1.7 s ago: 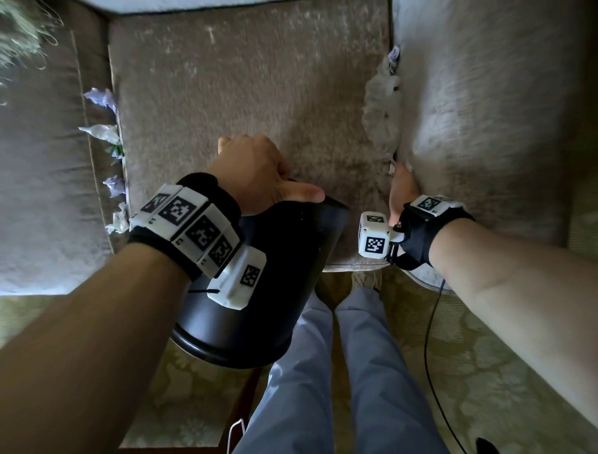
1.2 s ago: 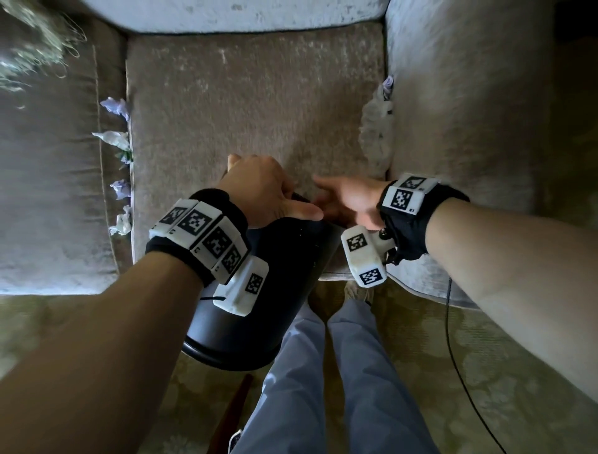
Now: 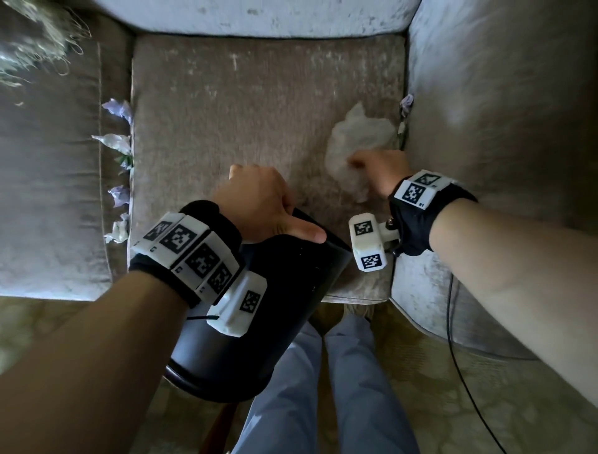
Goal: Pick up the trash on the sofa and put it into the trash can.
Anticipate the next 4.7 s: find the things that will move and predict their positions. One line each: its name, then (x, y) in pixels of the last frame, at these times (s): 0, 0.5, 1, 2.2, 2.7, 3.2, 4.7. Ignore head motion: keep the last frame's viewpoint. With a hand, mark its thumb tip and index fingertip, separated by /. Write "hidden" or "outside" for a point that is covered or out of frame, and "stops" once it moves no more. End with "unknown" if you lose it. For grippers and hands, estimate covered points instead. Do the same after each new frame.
black trash can: (257, 309) (251, 322) (264, 334) (249, 272) (270, 237) (265, 244) (255, 226)
left hand: (328, 233)/(271, 222) (320, 243)/(267, 231) (352, 259)/(297, 250) (338, 181)/(279, 164) (345, 157)/(293, 141) (341, 160)/(289, 143) (329, 143)/(288, 136)
right hand: (346, 159)/(345, 168) (318, 230)/(309, 242) (339, 228)/(338, 246) (377, 109)/(368, 127) (383, 100)/(378, 121) (385, 75)/(367, 112) (365, 52)/(389, 90)

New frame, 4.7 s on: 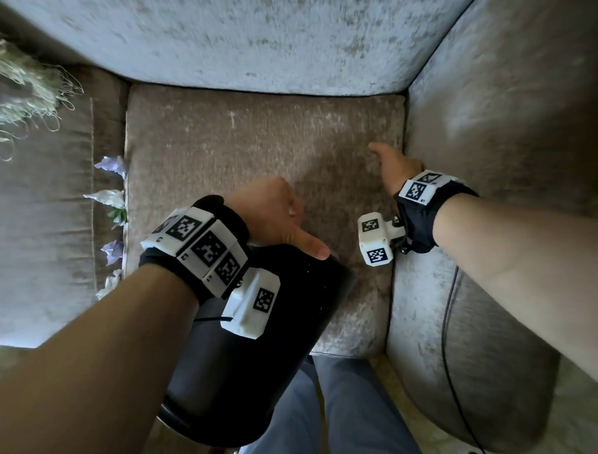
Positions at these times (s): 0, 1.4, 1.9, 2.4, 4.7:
black trash can: (252, 344) outside (157, 417) outside outside
translucent plastic bag: hidden (197, 416) outside outside hidden
left hand: (328, 251)/(286, 239) (201, 428)/(129, 430) (69, 422)/(18, 393) outside outside
right hand: (365, 136)/(388, 158) (273, 323)/(284, 319) (227, 342)/(239, 325) (126, 423)/(117, 434) (95, 282)/(103, 267)

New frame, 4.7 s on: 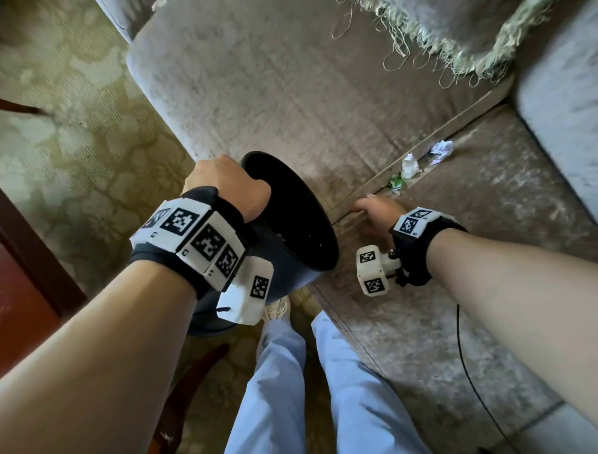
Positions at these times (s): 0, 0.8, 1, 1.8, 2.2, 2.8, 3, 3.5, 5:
black trash can: (271, 245) (267, 252) (266, 251) (277, 236) (271, 240) (271, 238) (272, 237) (275, 238) (308, 225)
green candy wrapper: (396, 183) (396, 183) (396, 183) (396, 183) (391, 183) (384, 183) (382, 183) hidden hidden
pointed white tissue wad: (409, 167) (409, 167) (409, 167) (409, 167) (409, 167) (409, 167) (409, 167) (409, 167) (332, 214)
left hand: (250, 191)/(238, 201) (259, 197)/(246, 201) (258, 196)/(245, 200) (262, 180)/(252, 183) (259, 183)/(250, 188) (255, 178)/(245, 184) (254, 177)/(245, 183) (263, 184)/(253, 189) (303, 146)/(298, 152)
right hand: (353, 221)/(353, 208) (321, 208)/(318, 219) (308, 225)/(300, 236) (367, 194)/(367, 196) (360, 190)/(367, 198) (372, 184)/(386, 185) (365, 189)/(378, 190) (312, 209)/(315, 207) (427, 161)/(425, 160)

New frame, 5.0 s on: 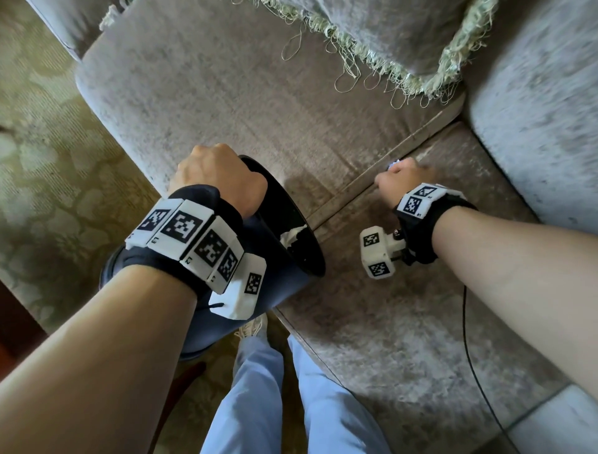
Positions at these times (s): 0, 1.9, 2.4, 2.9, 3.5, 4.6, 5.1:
black trash can: (248, 262) (26, 242) outside outside outside outside outside
translucent plastic bag: hidden (8, 239) outside outside outside hidden hidden
pointed white tissue wad: (292, 236) (163, 197) (90, 120) (3, 75) (27, 35) hidden hidden
twisted cream tissue: (109, 18) (109, 18) (109, 18) (109, 18) (109, 17) outside hidden
left hand: (240, 181)/(233, 188) outside unknown
right hand: (381, 183)/(381, 181) (111, 199)/(107, 198) outside outside/(13, 14) (82, 13)/(97, 21) outside outside

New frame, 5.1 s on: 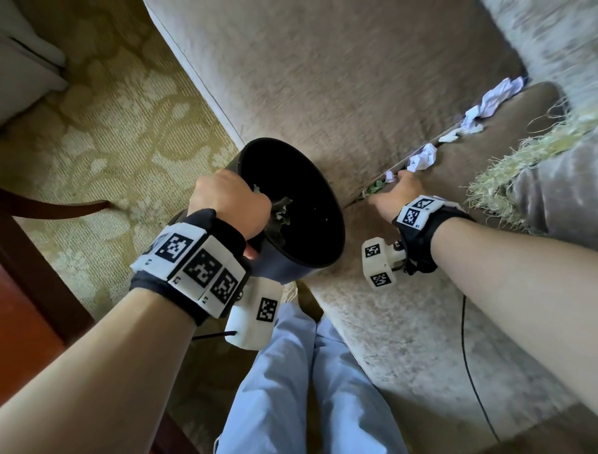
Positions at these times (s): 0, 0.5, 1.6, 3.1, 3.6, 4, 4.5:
black trash can: (282, 213) (284, 204) (318, 196) (329, 179) (325, 186) (332, 186) (339, 178)
crumpled lavender paper: (422, 158) (422, 158) (424, 154) hidden (365, 148) hidden hidden
small white and lavender paper scraps: (463, 128) (463, 128) (463, 128) (463, 128) (463, 128) (472, 121) (441, 142)
left hand: (250, 201)/(247, 212) (248, 186)/(236, 195) (281, 170)/(274, 184) (316, 93)/(311, 102) (308, 106)/(314, 118) (325, 104)/(322, 116) (329, 98)/(325, 112)
right hand: (363, 195)/(384, 186) (370, 194)/(386, 184) (400, 168)/(413, 166) (426, 144)/(427, 152) (374, 137)/(377, 144) (425, 136)/(437, 145) (441, 139)/(455, 127)

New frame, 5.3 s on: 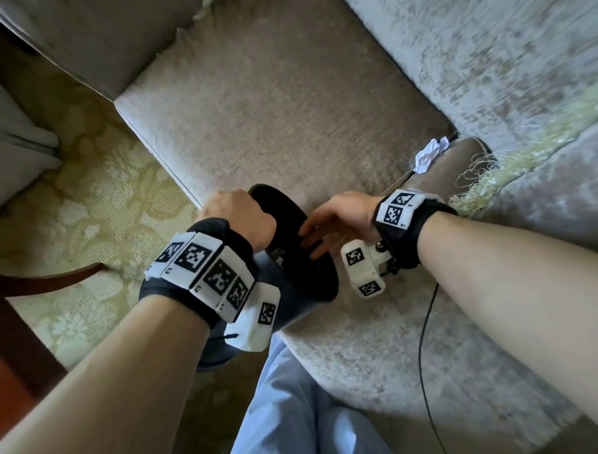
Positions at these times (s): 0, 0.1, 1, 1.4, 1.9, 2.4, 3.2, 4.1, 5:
black trash can: (276, 271) (281, 270) (319, 246) (314, 244) (305, 259) (264, 288) outside (41, 72) (34, 67)
long crumpled lavender paper: (430, 154) (430, 154) (429, 150) (407, 172) (347, 222) (284, 262) outside (50, 75) (36, 67)
left hand: (259, 217)/(250, 226) (259, 225)/(250, 235) (323, 165)/(319, 170) (327, 164)/(321, 171) (318, 171)/(308, 180) (231, 223)/(222, 243) outside outside (8, 55)/outside
right hand: (312, 227)/(302, 242) (322, 223)/(313, 238) (400, 168)/(421, 149) (404, 170)/(407, 170) (345, 217)/(343, 219) (301, 245)/(288, 259) (30, 121)/(39, 128) (133, 41)/(154, 46) (153, 61)/(171, 55)

